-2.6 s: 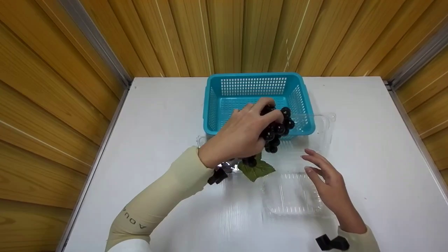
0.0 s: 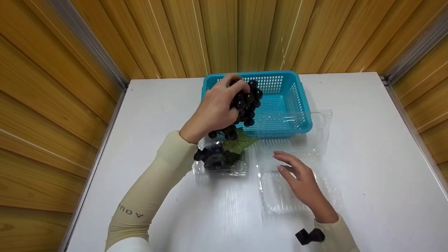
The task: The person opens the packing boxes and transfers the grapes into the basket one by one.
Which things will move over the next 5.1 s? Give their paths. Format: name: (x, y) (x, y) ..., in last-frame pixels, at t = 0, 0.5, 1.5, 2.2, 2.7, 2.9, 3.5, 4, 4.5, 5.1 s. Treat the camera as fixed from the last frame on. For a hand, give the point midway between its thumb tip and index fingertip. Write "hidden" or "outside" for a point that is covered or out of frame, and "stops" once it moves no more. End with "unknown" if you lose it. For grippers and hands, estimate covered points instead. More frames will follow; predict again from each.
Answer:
black grape bunch with green leaf: (240, 112) (237, 108) (237, 104) (235, 102) (235, 102) (234, 104) (236, 109) stops
left hand: (244, 100) (241, 96) (239, 92) (240, 91) (240, 92) (239, 93) (240, 99) (243, 102) (242, 103) (238, 105)
right hand: (279, 164) (272, 167) (261, 166) (255, 165) (253, 165) (252, 166) stops

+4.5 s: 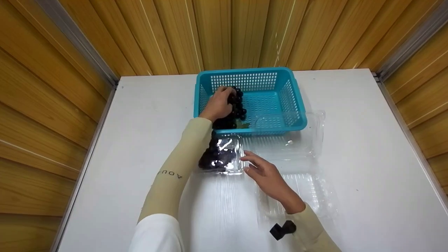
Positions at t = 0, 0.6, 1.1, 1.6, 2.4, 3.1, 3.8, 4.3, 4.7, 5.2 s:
left hand: (237, 101) (232, 102) (233, 107) (234, 117) (234, 132) (232, 142) (230, 160) (229, 159) (229, 159) (230, 163)
right hand: (246, 166) (244, 166) (244, 163) (243, 162) (242, 161) (241, 159) (238, 158) (239, 158) (237, 160) (236, 163)

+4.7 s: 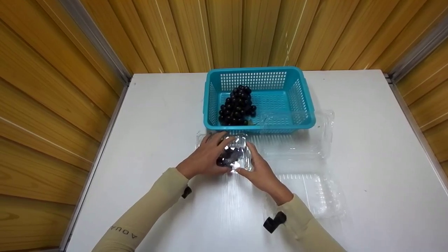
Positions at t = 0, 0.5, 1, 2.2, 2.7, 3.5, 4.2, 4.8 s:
left hand: (237, 155) (237, 159) (239, 159) (237, 157) (237, 156) (237, 147) (235, 130) (236, 128)

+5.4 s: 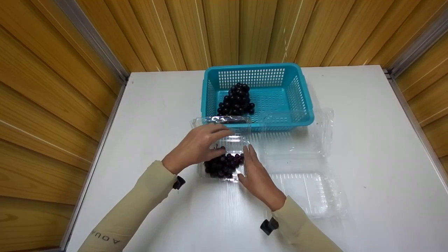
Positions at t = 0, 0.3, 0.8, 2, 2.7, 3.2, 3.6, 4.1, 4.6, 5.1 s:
purple grape bunch: (223, 164) (223, 164) (226, 165) (228, 163) (227, 160) (225, 149) (227, 142) (233, 126) (235, 108) (239, 97)
small clear plastic clamshell box: (223, 155) (223, 156) (223, 156) (223, 155) (222, 156) (221, 173) (221, 177) stops
left hand: (234, 145) (233, 160) (231, 168) (236, 170) (233, 164) (228, 155) (228, 146) (233, 131) (239, 111) (244, 98)

